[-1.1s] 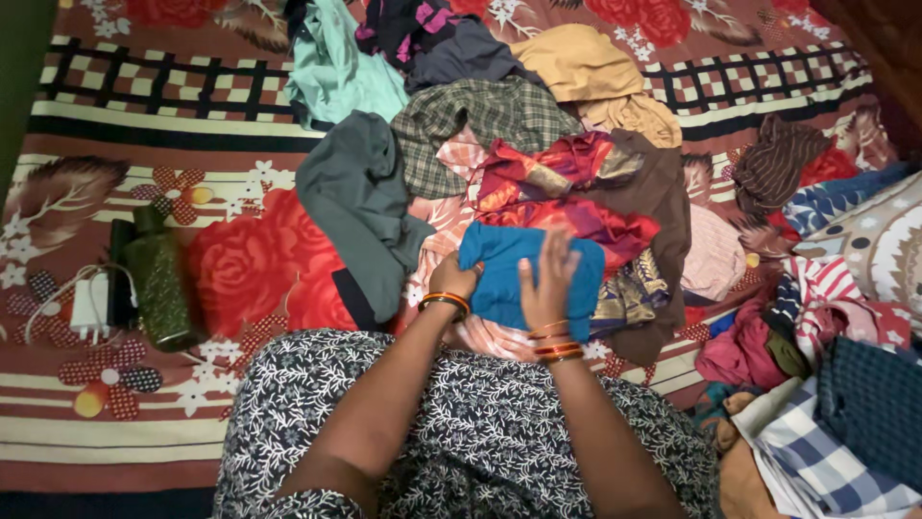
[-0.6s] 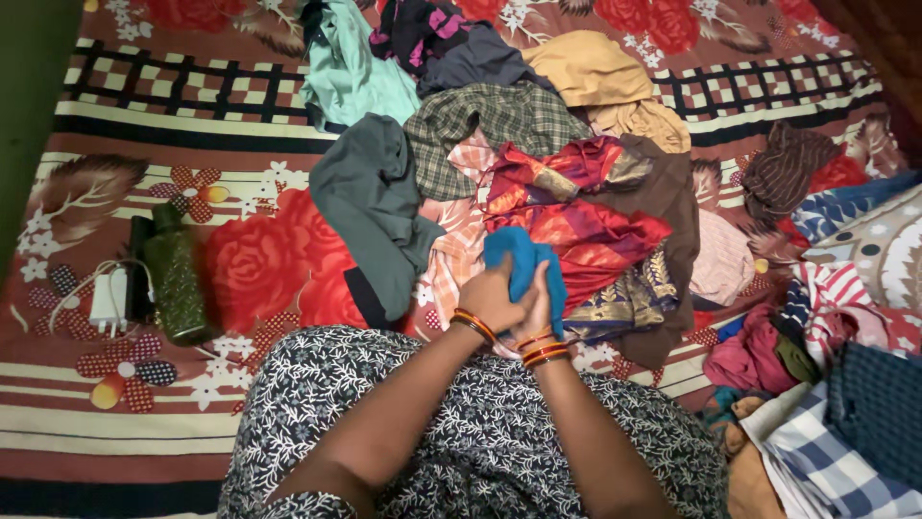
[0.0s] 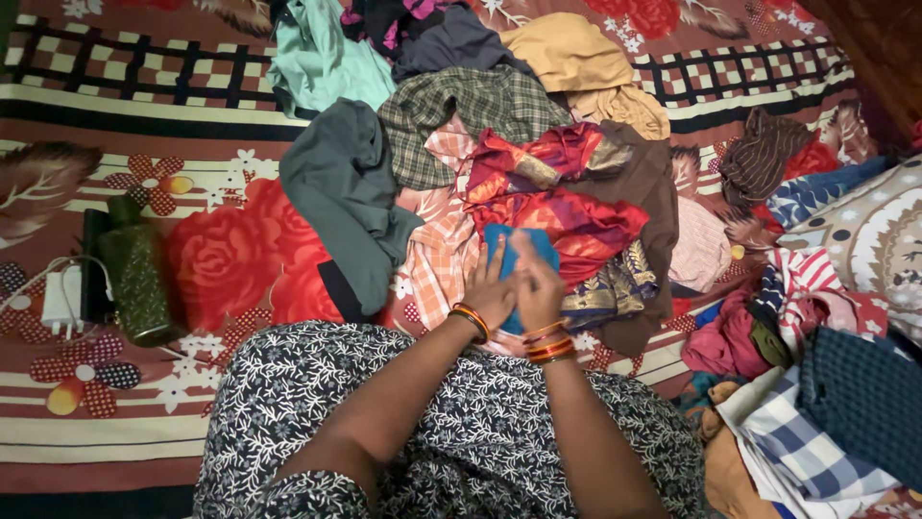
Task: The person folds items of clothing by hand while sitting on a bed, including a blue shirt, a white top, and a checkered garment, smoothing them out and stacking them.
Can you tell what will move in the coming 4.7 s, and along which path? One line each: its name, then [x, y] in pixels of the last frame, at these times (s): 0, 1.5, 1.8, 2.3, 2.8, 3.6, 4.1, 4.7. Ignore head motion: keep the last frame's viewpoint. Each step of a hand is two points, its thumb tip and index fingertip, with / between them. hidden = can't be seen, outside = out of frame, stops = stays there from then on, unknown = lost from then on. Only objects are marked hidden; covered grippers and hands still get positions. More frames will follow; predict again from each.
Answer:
blue shirt: [519, 271] [523, 255] [532, 258] [537, 244] [546, 243] [606, 267] [850, 381] [881, 398]
left hand: [520, 295]/[524, 261] [487, 236]/[529, 248] [486, 238]/[534, 248] [528, 276]/[511, 235] [497, 228]/[512, 224] [566, 262]/[572, 246] [805, 370]/[798, 327] [871, 406]/[908, 373]
right hand: [521, 259]/[518, 236] [542, 243]/[570, 205] [554, 240]/[555, 228] [575, 236]/[589, 226] [593, 241]/[582, 233] [679, 276]/[663, 286] outside [900, 404]/outside

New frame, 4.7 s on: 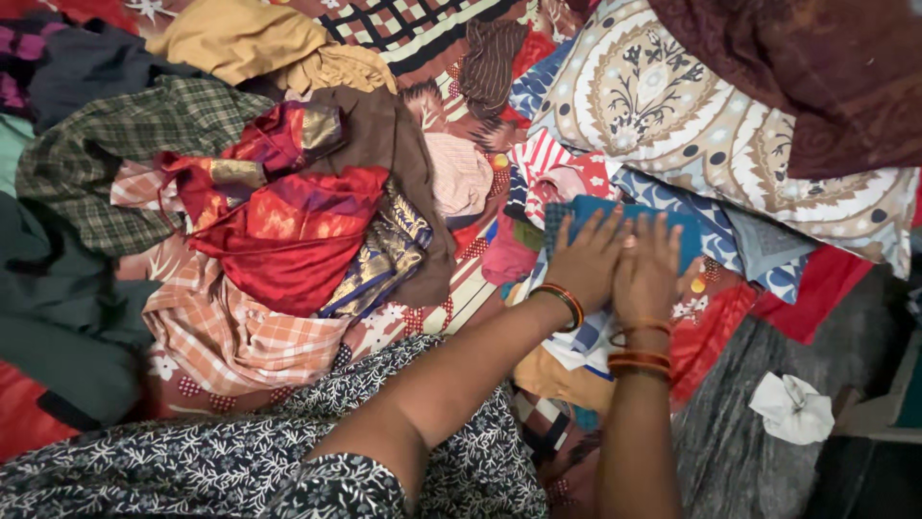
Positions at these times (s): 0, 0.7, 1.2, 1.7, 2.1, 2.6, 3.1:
pale pink cloth: [458, 176] [458, 176] [458, 176] [458, 176] [458, 176] [458, 176] [437, 158]
left hand: [616, 256]/[625, 215] [605, 263]/[611, 230] [469, 253]/[457, 206] [192, 278]/[160, 257] [210, 281]/[189, 264] [207, 282]/[181, 264] [211, 277]/[188, 260]
right hand: [631, 244]/[647, 216] [613, 251]/[625, 225] [601, 221]/[627, 200] [408, 224]/[421, 197] [439, 229]/[448, 210] [457, 238]/[465, 241] [460, 185]/[464, 163]

